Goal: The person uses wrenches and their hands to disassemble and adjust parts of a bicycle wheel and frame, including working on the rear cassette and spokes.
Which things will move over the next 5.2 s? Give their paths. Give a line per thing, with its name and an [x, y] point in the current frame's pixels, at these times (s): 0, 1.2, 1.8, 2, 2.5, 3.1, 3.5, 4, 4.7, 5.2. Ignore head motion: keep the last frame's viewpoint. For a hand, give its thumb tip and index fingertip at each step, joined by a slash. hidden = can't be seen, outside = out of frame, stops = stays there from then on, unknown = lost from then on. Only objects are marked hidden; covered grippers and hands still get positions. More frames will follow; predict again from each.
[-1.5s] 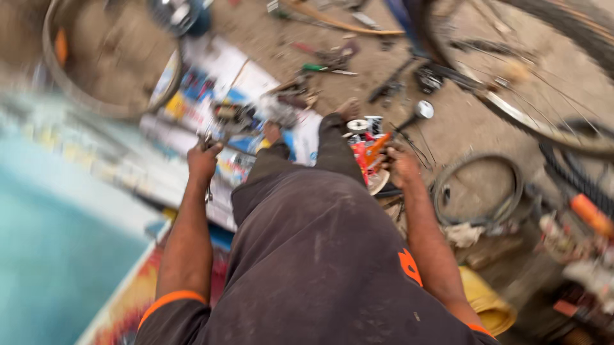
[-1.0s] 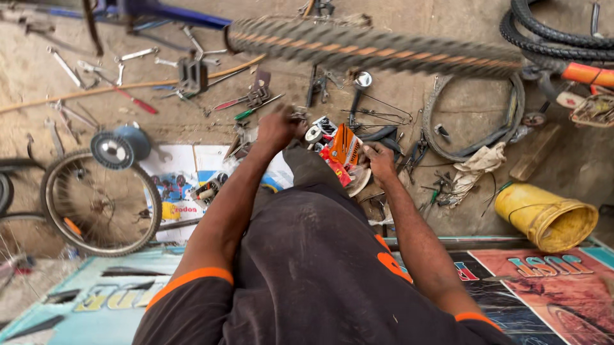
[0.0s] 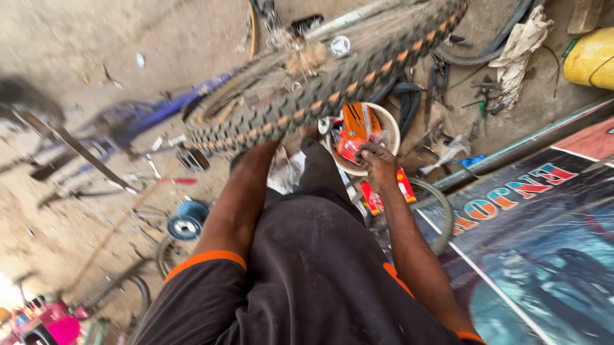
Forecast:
bicycle wheel with knobby orange-striped tire: hidden [289, 82] [294, 87] [295, 87] [297, 87] [301, 87] [312, 82] [322, 68] [319, 65] [313, 64]
long offset steel ring wrench: [369, 153] [318, 96] hidden hidden hidden hidden hidden hidden hidden hidden
right hand: [367, 149]/[362, 145] [321, 84]/[316, 85] [323, 96]/[323, 85] [323, 95]/[322, 85] [320, 92]/[318, 91] [326, 88]/[321, 84] [329, 84]/[327, 79] [325, 86]/[323, 81] [326, 83]/[322, 76] [322, 84]/[313, 92]

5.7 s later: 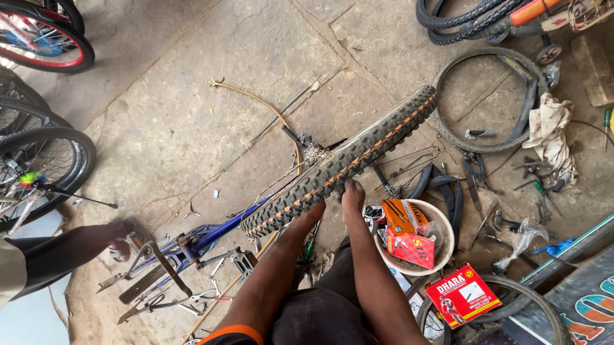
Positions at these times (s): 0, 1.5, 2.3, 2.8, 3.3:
bicycle wheel with knobby orange-striped tire: [341, 165] [336, 162] [333, 171] [322, 178] [339, 179]
silver ring wrench: hidden [339, 147] [301, 177] [275, 196] [301, 184]
long offset steel ring wrench: hidden hidden [350, 185] [288, 264] [354, 238]
right hand: [351, 175]/[343, 182] [349, 167]/[348, 166] [350, 178]/[349, 178] [280, 259]/[277, 260] [350, 225]/[348, 228]

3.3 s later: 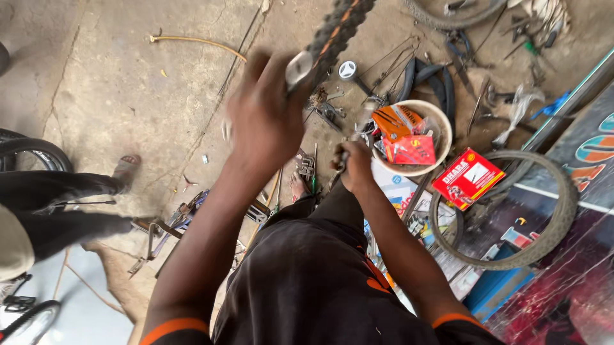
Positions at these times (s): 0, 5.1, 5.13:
silver ring wrench: [267, 96] [302, 11] [301, 11]
left hand: [306, 79]/[299, 72] outside outside
right hand: [342, 141]/[340, 145] [346, 74]/[347, 76] [338, 84]/[338, 86]

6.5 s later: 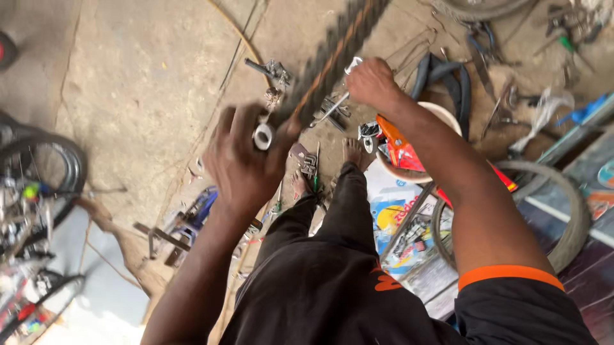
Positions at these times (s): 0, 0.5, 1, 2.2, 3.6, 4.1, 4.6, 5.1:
bicycle wheel with knobby orange-striped tire: [315, 81] [299, 51] [235, 81] [298, 112] [302, 118] [294, 120] [291, 121] [289, 124]
silver ring wrench: [245, 146] [221, 177] [211, 173] [286, 158] stops
long offset steel ring wrench: [336, 104] [371, 121] hidden [356, 87] hidden hidden hidden [343, 110]
left hand: [292, 123]/[266, 121] [254, 161]/[228, 161] [270, 144]/[243, 158] [298, 160]/[296, 159] [299, 155]/[290, 149] [300, 157]/[292, 150] [299, 157]/[293, 149] [303, 161]/[299, 153]
right hand: [352, 87]/[361, 85] [346, 87]/[342, 80] [343, 121]/[334, 115] [349, 108]/[348, 98] [353, 107]/[351, 103] [358, 113]/[356, 108] [352, 121]/[350, 116] [364, 102]/[362, 96]

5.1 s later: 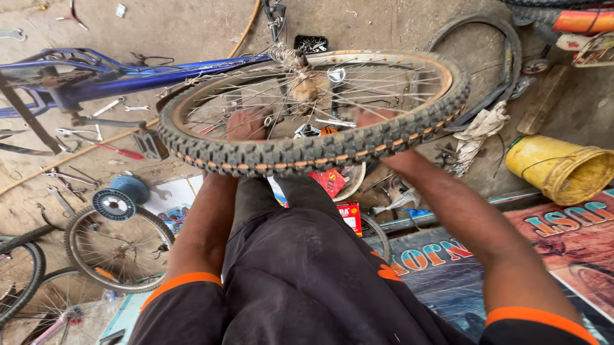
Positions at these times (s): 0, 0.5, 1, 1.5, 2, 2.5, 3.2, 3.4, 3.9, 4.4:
silver ring wrench: [254, 115] [251, 129] [254, 132] [268, 157] hidden hidden hidden hidden hidden hidden
long offset steel ring wrench: [338, 122] [344, 121] [356, 132] [349, 137] [416, 205] [500, 96] outside [360, 27] [334, 45] [335, 41]
left hand: [267, 131]/[268, 120] [269, 134]/[272, 114] [269, 125]/[269, 114] [274, 150]/[280, 137] [267, 167]/[265, 162] [304, 131]/[301, 128] [283, 73]/[275, 73] [275, 72]/[267, 72] [291, 87]/[284, 87] [297, 93]/[289, 92]
right hand: [358, 131]/[359, 124] [362, 132]/[361, 124] [358, 108]/[356, 102] [359, 140]/[360, 134] [413, 196]/[417, 197] [491, 99]/[490, 101] [453, 9]/outside [393, 33]/[372, 21] [368, 43]/[344, 35] [357, 33]/[348, 28]

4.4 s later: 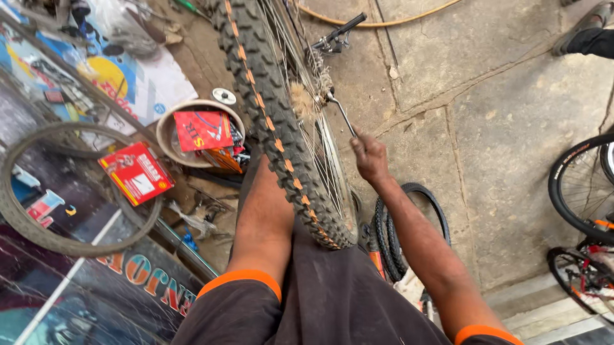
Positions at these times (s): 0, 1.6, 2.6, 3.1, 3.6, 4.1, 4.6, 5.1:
bicycle wheel with knobby orange-striped tire: [283, 115] [294, 117] [289, 111] [290, 118] [293, 113] [302, 109] [308, 103] [302, 103]
long offset steel ring wrench: [345, 119] hidden [343, 59] [343, 69] [353, 115] [345, 74] [361, 125] [356, 120]
left hand: [286, 91]/[283, 82] [274, 68]/[268, 60] [280, 106]/[271, 100] [279, 96]/[269, 91] [281, 84]/[270, 81] [278, 85]/[270, 80] [284, 84]/[278, 82] [280, 78]/[274, 77]

